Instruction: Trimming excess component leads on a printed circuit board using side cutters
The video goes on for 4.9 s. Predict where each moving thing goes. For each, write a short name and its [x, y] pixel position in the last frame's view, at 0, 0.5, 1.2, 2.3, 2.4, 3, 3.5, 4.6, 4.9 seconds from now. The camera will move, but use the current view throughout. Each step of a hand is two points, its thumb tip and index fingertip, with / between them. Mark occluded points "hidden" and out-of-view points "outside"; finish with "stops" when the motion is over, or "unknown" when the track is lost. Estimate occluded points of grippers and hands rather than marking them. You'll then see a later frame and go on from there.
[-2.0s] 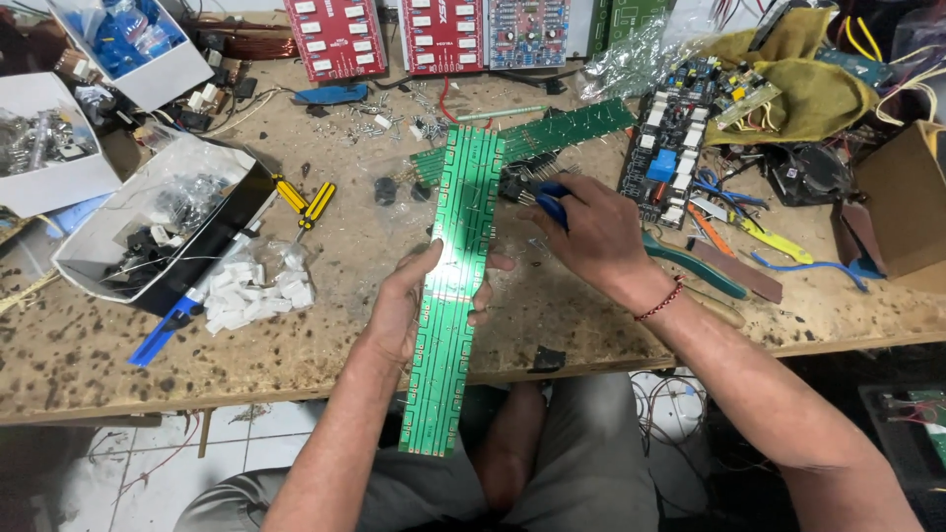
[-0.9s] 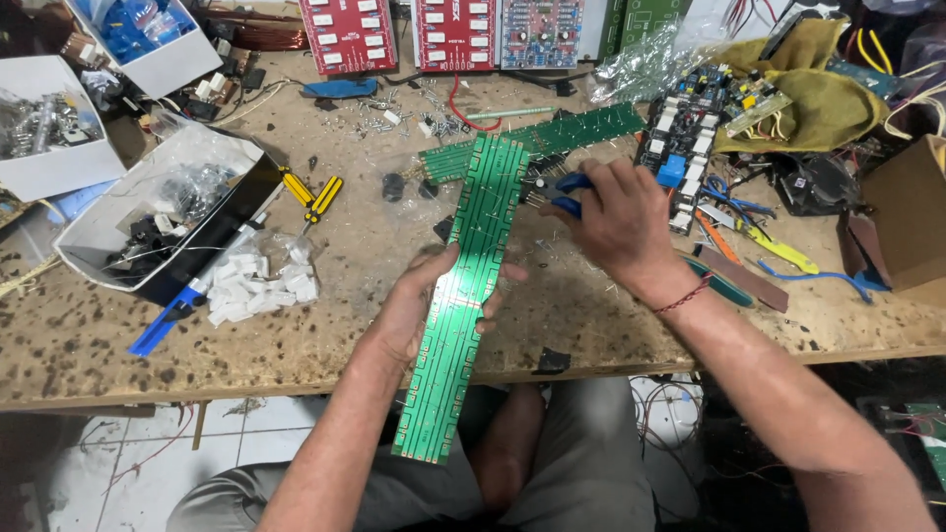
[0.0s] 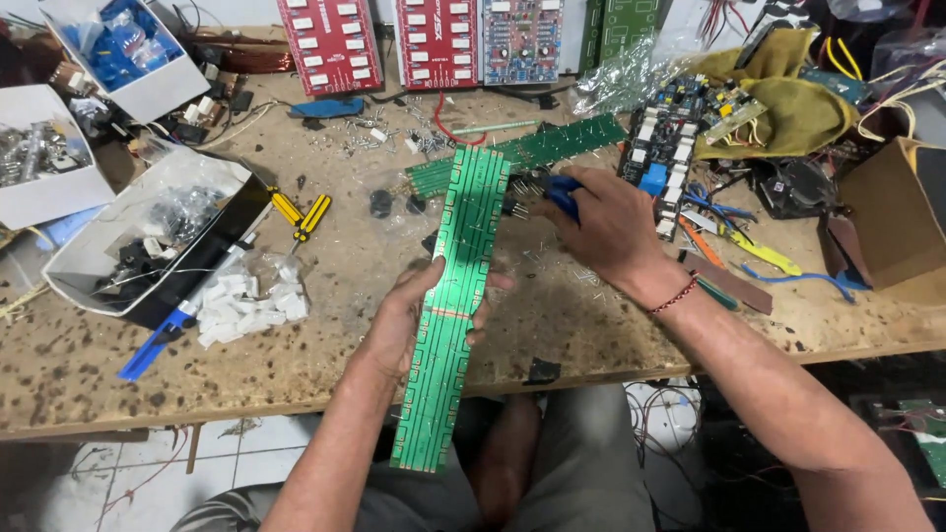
long green circuit board: [449, 310] [451, 312] [449, 312] [453, 321] [448, 320] [400, 273] [374, 262] [354, 242] [352, 197]
blue-handled side cutters: [562, 194] [561, 191] [560, 190] [568, 185] [560, 186] [540, 257] [563, 254] [551, 298] [553, 274]
left hand: [445, 259]/[495, 267] [447, 260]/[497, 274] [448, 260]/[495, 271] [455, 266]/[504, 279] [453, 261]/[499, 275] [330, 233]/[402, 218] [298, 244]/[364, 204] [280, 206]/[349, 196] [273, 162]/[354, 138]
right hand: [536, 205]/[573, 207] [539, 202]/[574, 206] [533, 201]/[574, 206] [540, 193]/[592, 194] [540, 193]/[585, 193] [564, 259]/[571, 265] [565, 274]/[590, 272] [538, 318]/[575, 314] [604, 267]/[601, 295]

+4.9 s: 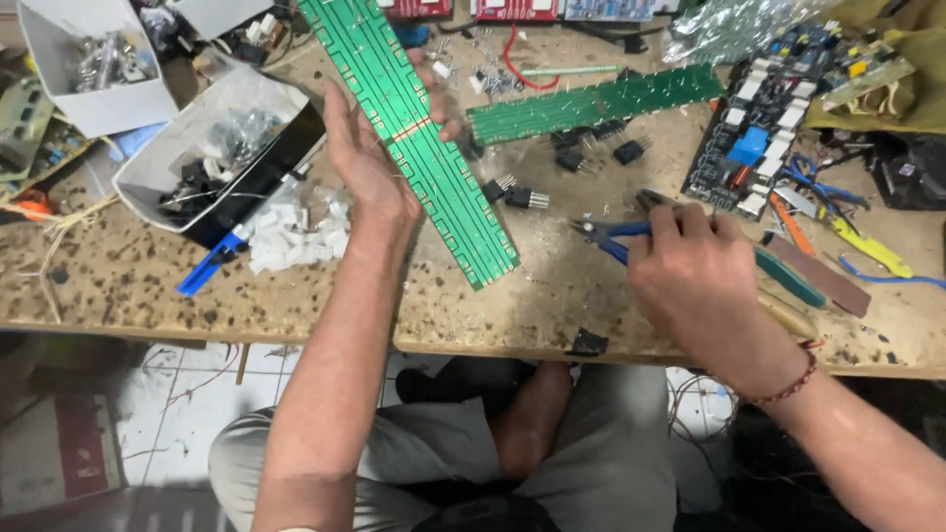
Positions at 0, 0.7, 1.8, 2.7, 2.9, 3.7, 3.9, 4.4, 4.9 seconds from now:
long green circuit board: [409, 130] [453, 113] [447, 117] [458, 125] [457, 125] [466, 132] [467, 132] [453, 120] [432, 105]
blue-handled side cutters: [615, 239] [536, 247] [511, 234] [514, 237] [509, 233] [514, 240] [515, 242] [558, 201] [579, 201]
left hand: [331, 83]/[418, 62] [412, 71]/[466, 81] [416, 59]/[478, 71] [420, 54]/[492, 84] [418, 56]/[485, 83] [428, 65]/[497, 95] [431, 67]/[498, 99] [399, 54]/[485, 65] [365, 46]/[457, 35]
right hand: [675, 238]/[666, 268] [512, 268]/[576, 258] [520, 216]/[554, 238] [536, 208]/[566, 248] [498, 223]/[553, 234] [513, 220]/[553, 222] [538, 210]/[563, 245] [547, 208]/[583, 203] [624, 189]/[621, 215]

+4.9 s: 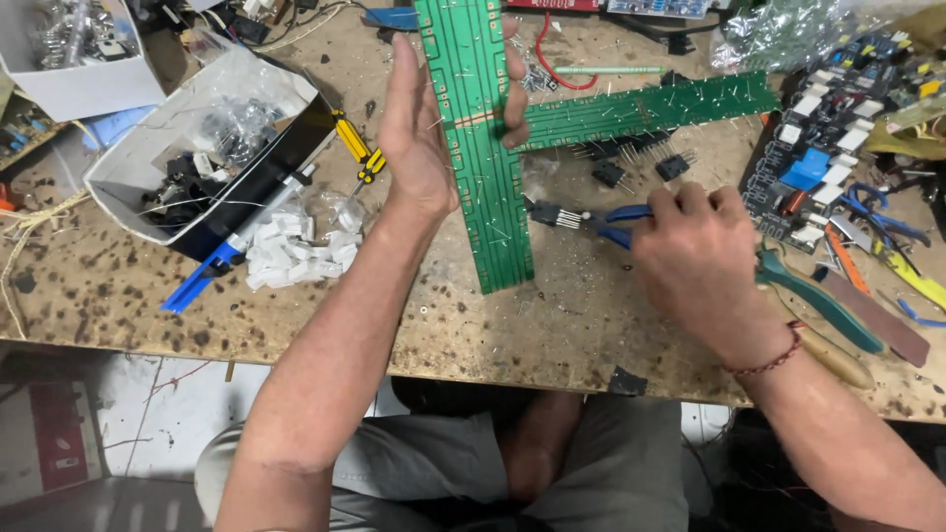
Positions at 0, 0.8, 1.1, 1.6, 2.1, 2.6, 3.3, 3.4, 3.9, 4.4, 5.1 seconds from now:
long green circuit board: [475, 118] [464, 118] [467, 119] [468, 123] [462, 120] [466, 123] [463, 121] [461, 120] stops
blue-handled side cutters: [618, 225] [567, 262] [565, 264] [565, 262] [577, 259] [568, 257] [587, 248] [589, 242] [589, 246] [586, 245] [568, 249]
left hand: [401, 44]/[510, 36] [392, 51]/[486, 36] [399, 52]/[493, 37] [399, 56]/[492, 41] [389, 53]/[487, 30] [399, 54]/[493, 44] [394, 56]/[488, 41] [389, 56]/[483, 41] [382, 61]/[471, 44] [382, 62]/[464, 45] [383, 62]/[462, 50]
right hand: [671, 215]/[666, 244] [544, 282]/[608, 277] [588, 257]/[608, 273] [545, 287]/[598, 296] [551, 283]/[611, 276] [541, 285]/[607, 276] [566, 278]/[608, 249] [567, 273]/[612, 247] [555, 276]/[618, 257] [552, 275]/[613, 261] [542, 281]/[604, 277]

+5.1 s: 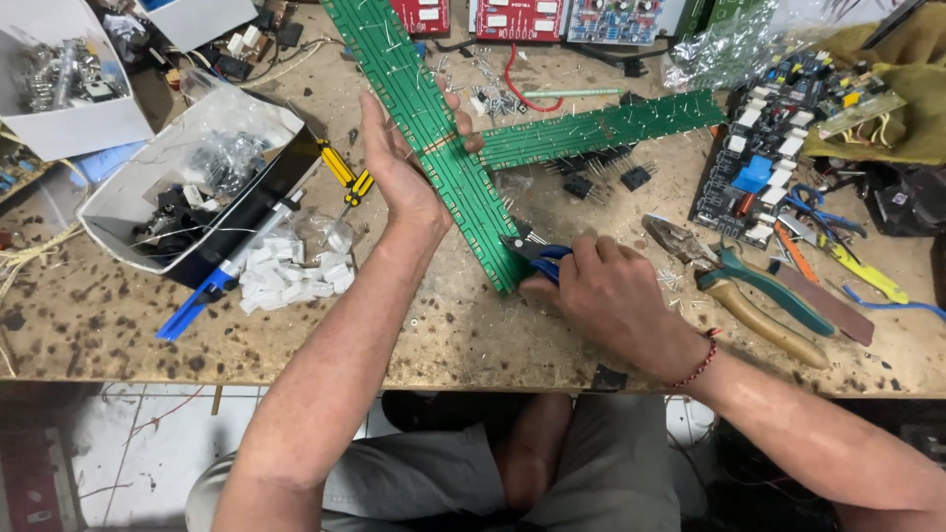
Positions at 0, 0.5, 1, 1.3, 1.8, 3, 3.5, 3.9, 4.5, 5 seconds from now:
long green circuit board: [436, 145] [438, 142] [422, 134] [370, 152] [406, 263] [475, 406] [500, 441] [508, 435] [516, 437] [511, 421]
blue-handled side cutters: [547, 259] [560, 253] [615, 247] [629, 269] [612, 274] [617, 259] [597, 326] [594, 318] [586, 316] [576, 291]
left hand: [367, 97]/[439, 83] [369, 94]/[445, 81] [318, 91]/[434, 47] [231, 132]/[348, 58] [318, 344]/[332, 221] [433, 352]/[519, 337] [458, 388]/[547, 401] [458, 380]/[546, 366] [469, 377]/[568, 415] [474, 356]/[555, 363]
right hand: [525, 289]/[582, 283] [538, 273]/[590, 271] [628, 266]/[633, 274] [662, 296]/[669, 298] [585, 251]/[593, 269] [644, 276]/[655, 274] [574, 349]/[632, 336] [577, 332]/[619, 328] [568, 333]/[615, 325] [561, 310]/[607, 298]

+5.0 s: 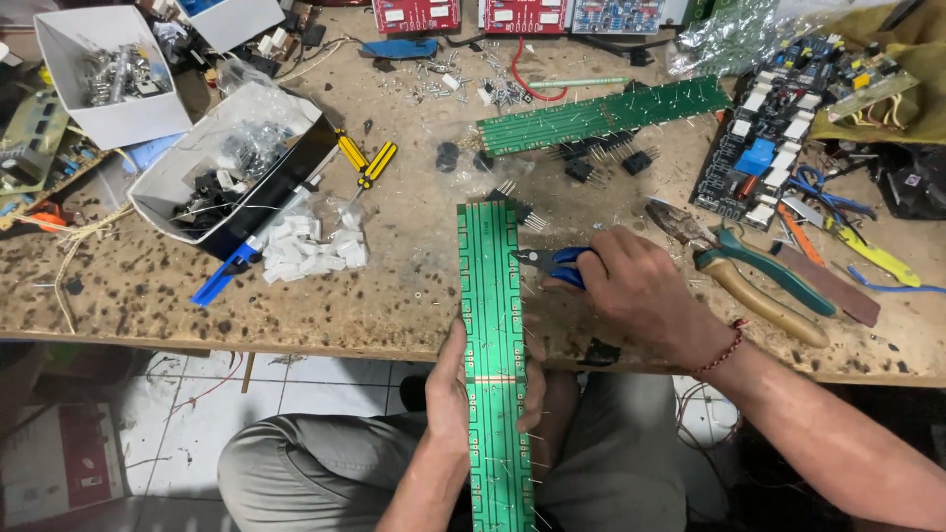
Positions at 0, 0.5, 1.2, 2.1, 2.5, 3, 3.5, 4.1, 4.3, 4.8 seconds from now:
long green circuit board: [495, 380] [505, 377] [501, 378] [511, 372] stops
blue-handled side cutters: [563, 265] [568, 276] [557, 286] [570, 286] [566, 290] [566, 288] [595, 270] [598, 285] stops
left hand: [462, 320]/[538, 328] [467, 325]/[549, 354] [471, 324]/[546, 354] [478, 316]/[556, 347] [485, 320]/[561, 351] [484, 317]/[564, 353] [480, 319]/[563, 351] [472, 318]/[561, 360] [475, 317]/[558, 354] [480, 316]/[556, 325]
right hand: [548, 281]/[593, 271] [554, 294]/[608, 286] [563, 287]/[601, 297] [556, 311]/[601, 285] [549, 309]/[603, 291] [570, 286]/[603, 295] [583, 296]/[603, 268] [577, 301]/[627, 288] [568, 309]/[622, 291] [566, 312]/[621, 288]

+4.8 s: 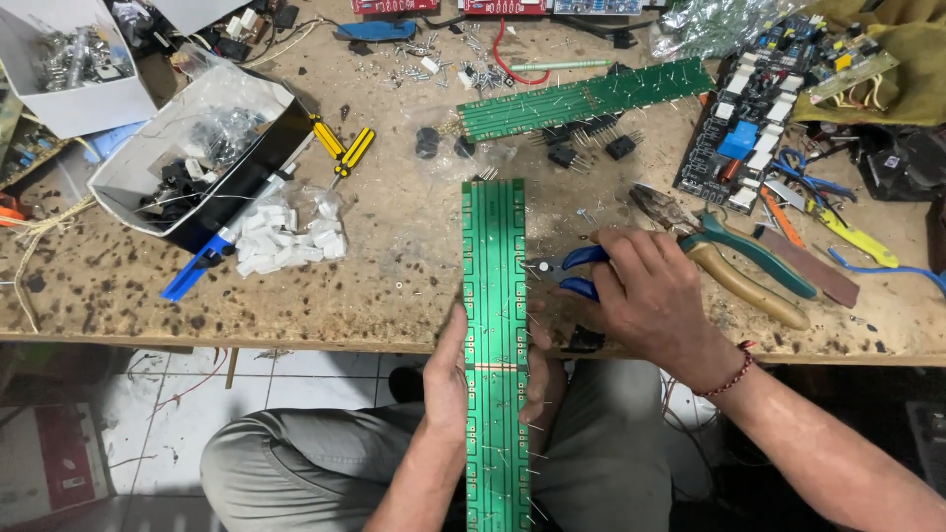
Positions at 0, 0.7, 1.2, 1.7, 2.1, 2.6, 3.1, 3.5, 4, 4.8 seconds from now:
long green circuit board: [497, 366] [492, 358] [497, 360] [496, 355] [499, 355] [506, 358] [502, 361] [501, 360] [484, 350] [498, 354]
blue-handled side cutters: [576, 270] [578, 265] [573, 278] [569, 278] [581, 248] [559, 285] [557, 273] [558, 274] [591, 240] [556, 278]
left hand: [462, 305]/[540, 313] [457, 298]/[529, 316] [461, 297]/[542, 332] [460, 301]/[537, 320] [458, 301]/[548, 322] [478, 303]/[550, 321] [480, 299]/[555, 336] [483, 299]/[552, 338] [465, 288]/[529, 306] [479, 297]/[543, 314]
right hand: [549, 299]/[604, 273] [564, 293]/[602, 269] [554, 300]/[598, 277] [581, 276]/[603, 282] [583, 255]/[615, 248] [554, 301]/[584, 288] [576, 254]/[594, 260] [581, 254]/[596, 262] [615, 254]/[625, 247] [587, 254]/[597, 272]

